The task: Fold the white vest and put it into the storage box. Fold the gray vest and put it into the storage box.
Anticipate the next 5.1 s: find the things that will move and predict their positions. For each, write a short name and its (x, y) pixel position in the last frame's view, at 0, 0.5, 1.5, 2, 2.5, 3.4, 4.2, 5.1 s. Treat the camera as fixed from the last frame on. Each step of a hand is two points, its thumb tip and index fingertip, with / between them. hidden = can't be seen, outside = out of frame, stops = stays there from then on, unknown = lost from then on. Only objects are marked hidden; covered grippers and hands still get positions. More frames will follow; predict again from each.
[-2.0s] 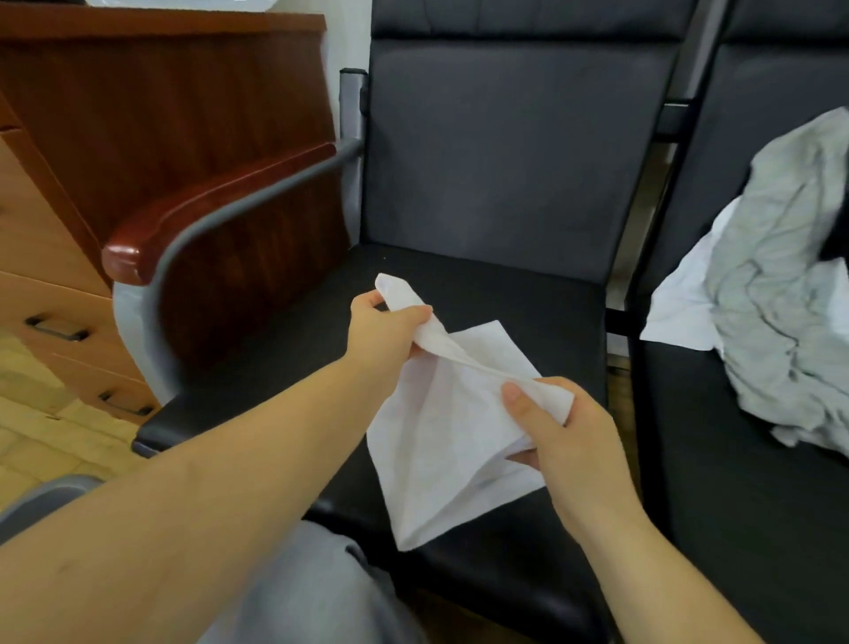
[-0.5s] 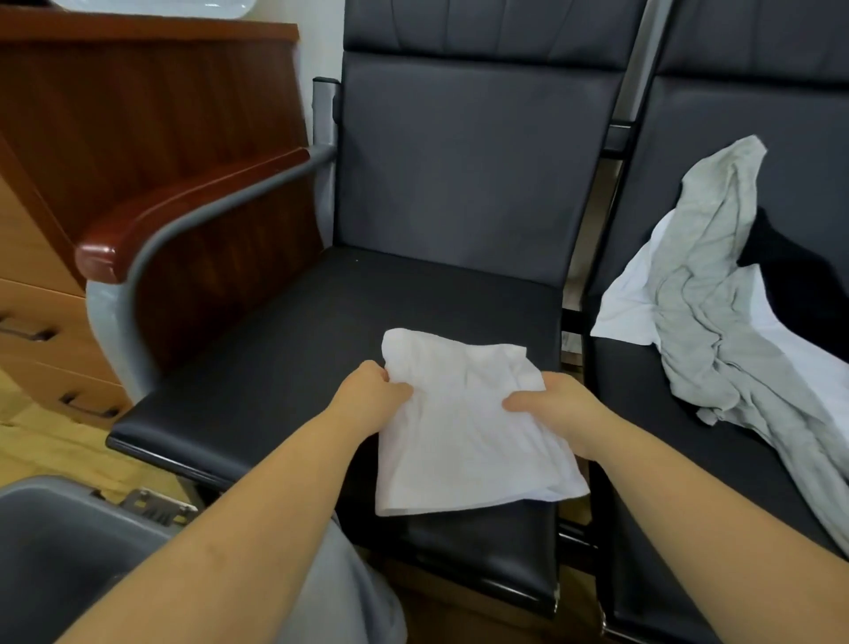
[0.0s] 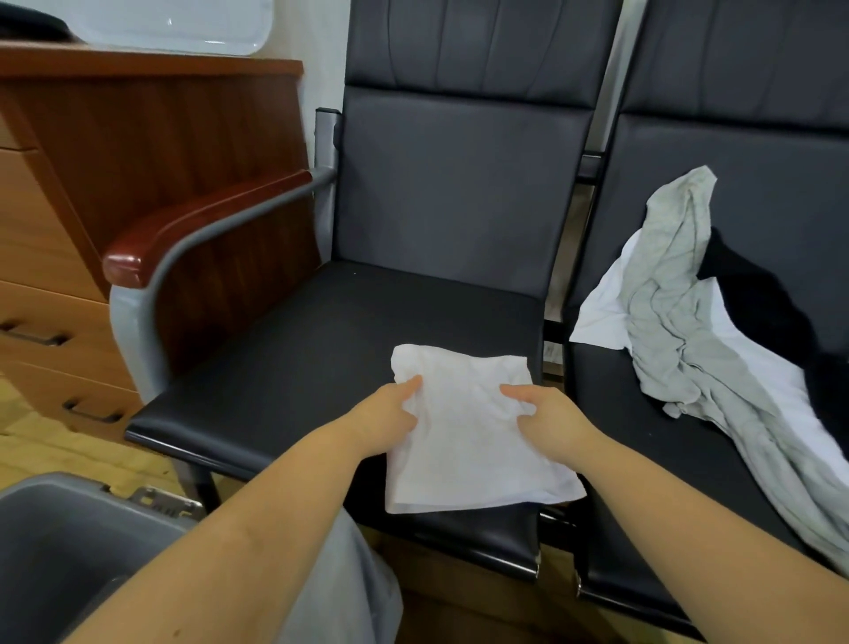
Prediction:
white vest: (467, 432) (441, 430) outside outside outside outside hidden hidden
left hand: (410, 413)/(416, 369) (380, 413)/(368, 345) outside outside outside outside (414, 436)/(418, 401) (797, 499)/(799, 454)
right hand: (525, 414)/(501, 383) (505, 400)/(489, 348) (30, 523)/outside outside outside outside (466, 457)/(454, 426) (805, 470)/(809, 447)

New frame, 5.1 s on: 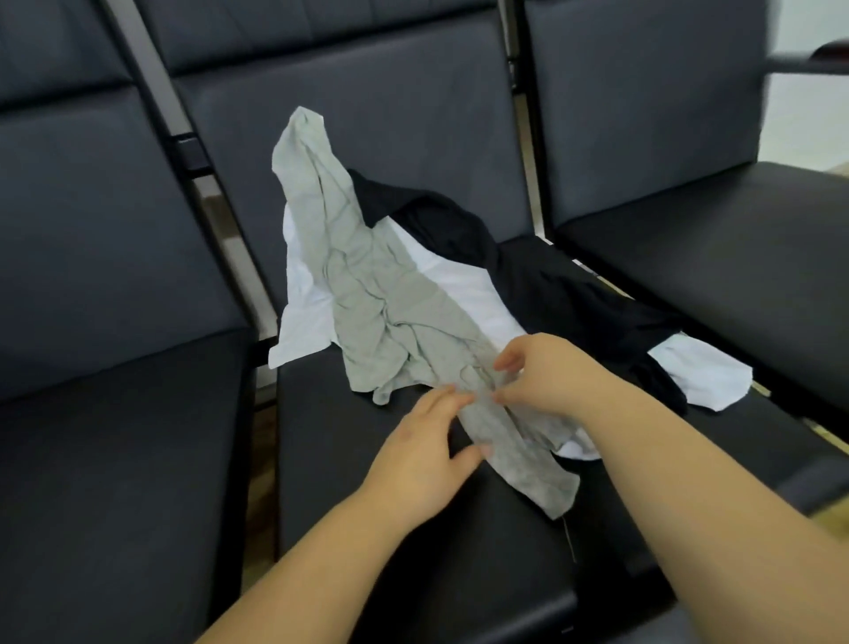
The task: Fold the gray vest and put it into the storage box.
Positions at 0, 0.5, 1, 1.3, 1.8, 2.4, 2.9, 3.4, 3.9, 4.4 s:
gray vest: (398, 319) (383, 308) (319, 353) (254, 411) (268, 482) (239, 499) (317, 570) outside outside (237, 617)
left hand: (490, 441)/(481, 385) (423, 428)/(428, 437) (136, 505)/(206, 494) (103, 536)/(183, 532) (29, 574)/(130, 609) (71, 547)/(170, 522) (31, 627)/(205, 602) outside outside/(53, 596) outside
right hand: (491, 399)/(493, 366) (436, 416)/(449, 414) (178, 494)/(243, 516) outside (158, 455)/(168, 469) (64, 518)/(124, 577) (37, 577)/(137, 538) outside outside/(44, 628) (83, 523)/(128, 493)

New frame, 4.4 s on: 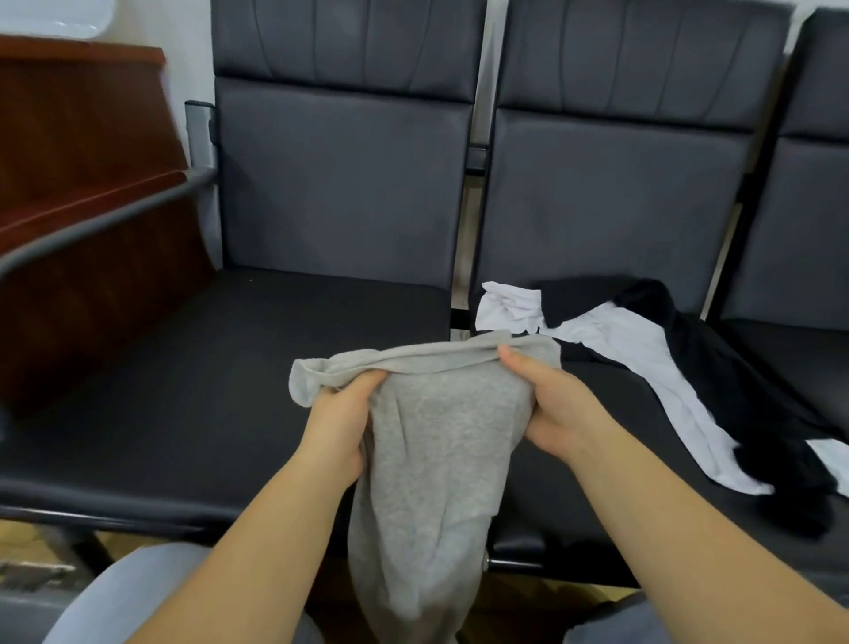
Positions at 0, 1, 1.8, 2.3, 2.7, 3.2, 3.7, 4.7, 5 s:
gray vest: (431, 471) (433, 496) (457, 436) (487, 579) (404, 519) (408, 497) (359, 511) (429, 540) (421, 551)
left hand: (386, 361)/(385, 359) (446, 384)/(459, 389) (221, 330)/(218, 327) (437, 484)/(443, 416) (424, 400)/(427, 451) (421, 416)/(429, 443) (378, 365)/(391, 403) (431, 418)/(457, 419) (434, 422)/(451, 417)
right hand: (494, 347)/(480, 348) (471, 344)/(455, 358) (528, 490)/(526, 491) (485, 513)/(482, 518) (464, 467)/(451, 489) (488, 431)/(490, 461) (514, 414)/(498, 434) (528, 329)/(479, 373) (427, 405)/(418, 427)

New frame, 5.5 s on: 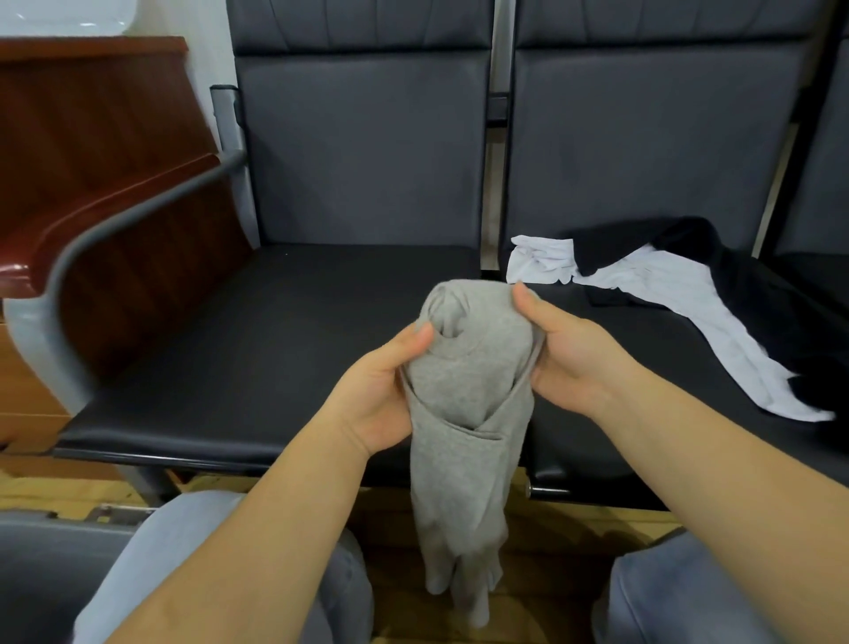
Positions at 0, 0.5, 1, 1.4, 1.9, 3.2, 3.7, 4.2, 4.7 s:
gray vest: (468, 425) (490, 448) (487, 446) (470, 457) (481, 459) (426, 479) (415, 442) (396, 422) (392, 376)
left hand: (450, 328)/(475, 315) (481, 347)/(469, 338) (466, 348)/(478, 352) (460, 351)/(473, 324) (487, 390)/(470, 393) (203, 352)/(208, 344) (281, 318)/(290, 313) (367, 343)/(333, 303) (355, 291)/(336, 254)
right hand: (508, 286)/(473, 300) (507, 300)/(465, 327) (508, 351)/(466, 339) (491, 368)/(449, 358) (513, 286)/(498, 314) (572, 182)/(574, 220) (490, 271)/(488, 279) (409, 325)/(424, 291) (409, 272)/(417, 255)

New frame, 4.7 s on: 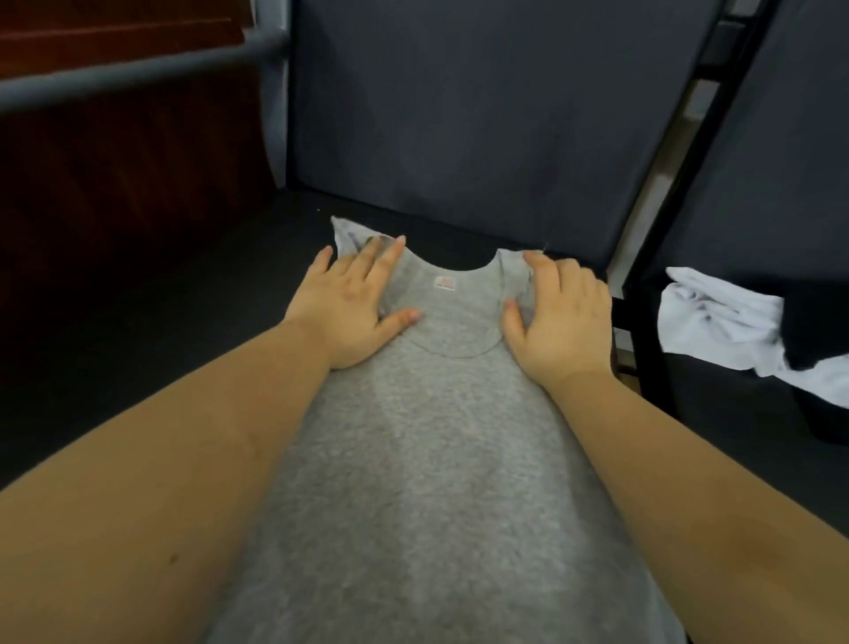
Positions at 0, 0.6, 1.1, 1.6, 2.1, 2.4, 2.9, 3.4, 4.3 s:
gray vest: (444, 465) (462, 551) (441, 575) (434, 569) (438, 587) (432, 574) (435, 586) outside outside
left hand: (416, 307)/(396, 235) (358, 429)/(344, 378) (258, 428)/(198, 406) (264, 436)/(252, 396) (214, 411)/(213, 434) (340, 436)/(347, 436) (406, 468)/(404, 439) (351, 469)/(342, 468) (57, 540)/(142, 501)
right hand: (513, 296)/(528, 269) (544, 412)/(541, 403) (619, 466)/(645, 415) (611, 439)/(663, 484) (627, 370)/(635, 409) (465, 324)/(499, 363) (411, 346)/(446, 360) (665, 415)/(681, 360) outside

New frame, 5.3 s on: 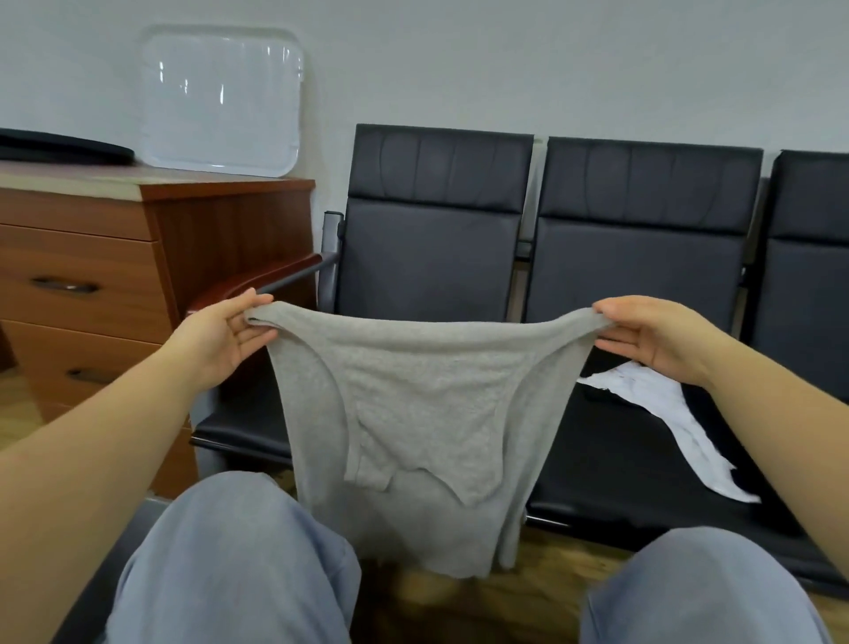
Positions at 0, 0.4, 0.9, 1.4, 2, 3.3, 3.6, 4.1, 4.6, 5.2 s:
gray vest: (424, 425) (408, 398) (401, 382) (393, 342) (389, 379) (390, 378) (383, 383) (394, 380) (417, 384) (421, 407)
left hand: (251, 293)/(274, 300) (247, 267)/(254, 253) (277, 287)/(274, 272) (279, 277)/(281, 261) (277, 384)/(281, 394) (302, 385)/(300, 395) (271, 375)/(272, 402) (297, 342)/(296, 351) (390, 326)/(386, 330) (429, 360)/(428, 366)
right hand: (596, 312)/(587, 310) (592, 276)/(582, 277) (530, 285)/(524, 274) (505, 287)/(501, 276) (497, 392)/(492, 399) (287, 400)/(295, 391) (285, 396)/(289, 408) (334, 373)/(333, 387) (450, 347)/(448, 351) (457, 378)/(468, 371)

